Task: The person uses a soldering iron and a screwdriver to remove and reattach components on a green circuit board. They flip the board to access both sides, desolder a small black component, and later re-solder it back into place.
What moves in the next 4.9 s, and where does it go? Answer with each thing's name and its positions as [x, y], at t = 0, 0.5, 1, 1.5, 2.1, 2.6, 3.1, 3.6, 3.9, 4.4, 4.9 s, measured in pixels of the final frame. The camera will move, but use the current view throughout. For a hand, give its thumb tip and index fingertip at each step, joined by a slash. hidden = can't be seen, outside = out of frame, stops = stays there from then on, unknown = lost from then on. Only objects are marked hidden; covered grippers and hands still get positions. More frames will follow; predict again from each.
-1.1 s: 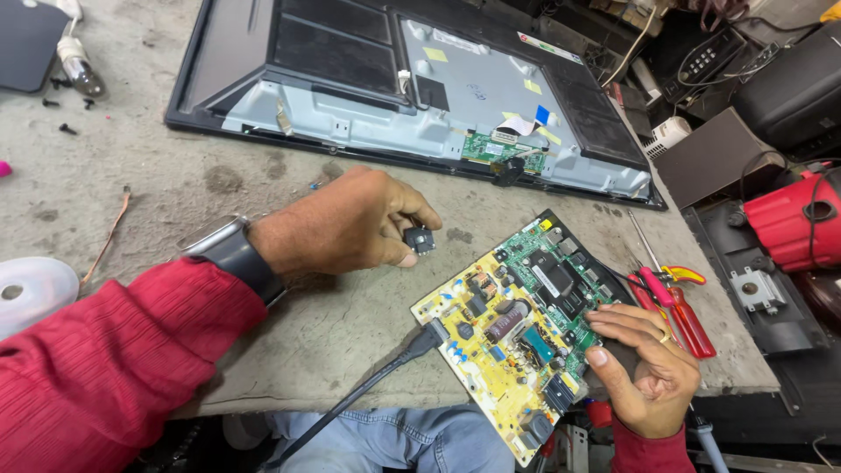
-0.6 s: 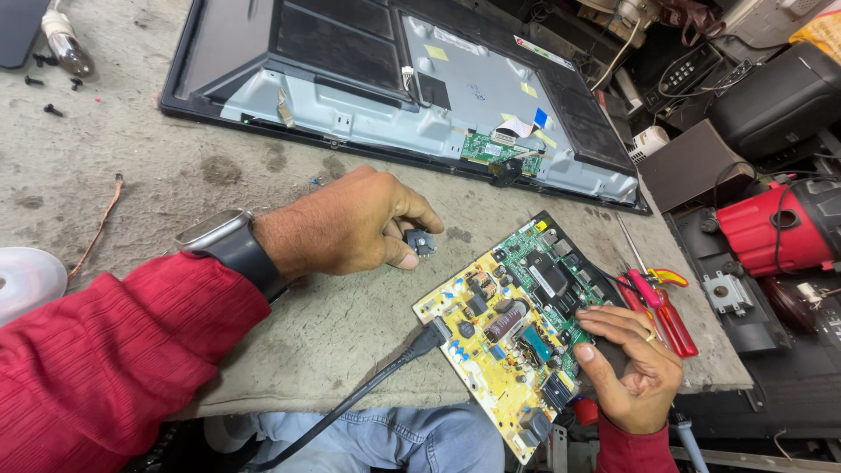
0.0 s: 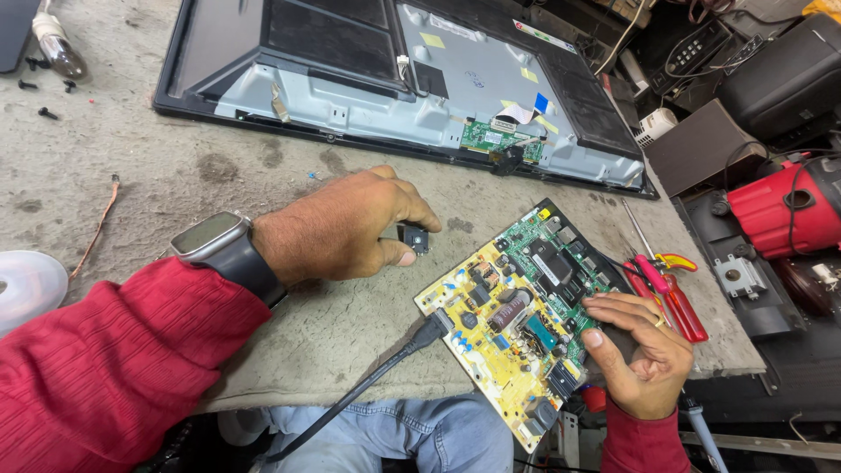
small black square component: [414, 238] [403, 257] [403, 257] [403, 257] [403, 257] [403, 257] hidden hidden hidden hidden hidden
left hand: [407, 268]/[437, 225] [389, 276]/[412, 221] outside outside [405, 470]/[420, 452] outside outside outside outside unknown
right hand: [586, 332]/[592, 310] [645, 356]/[637, 330] outside [432, 350]/[444, 344] outside/[478, 458] outside outside outside outside outside outside

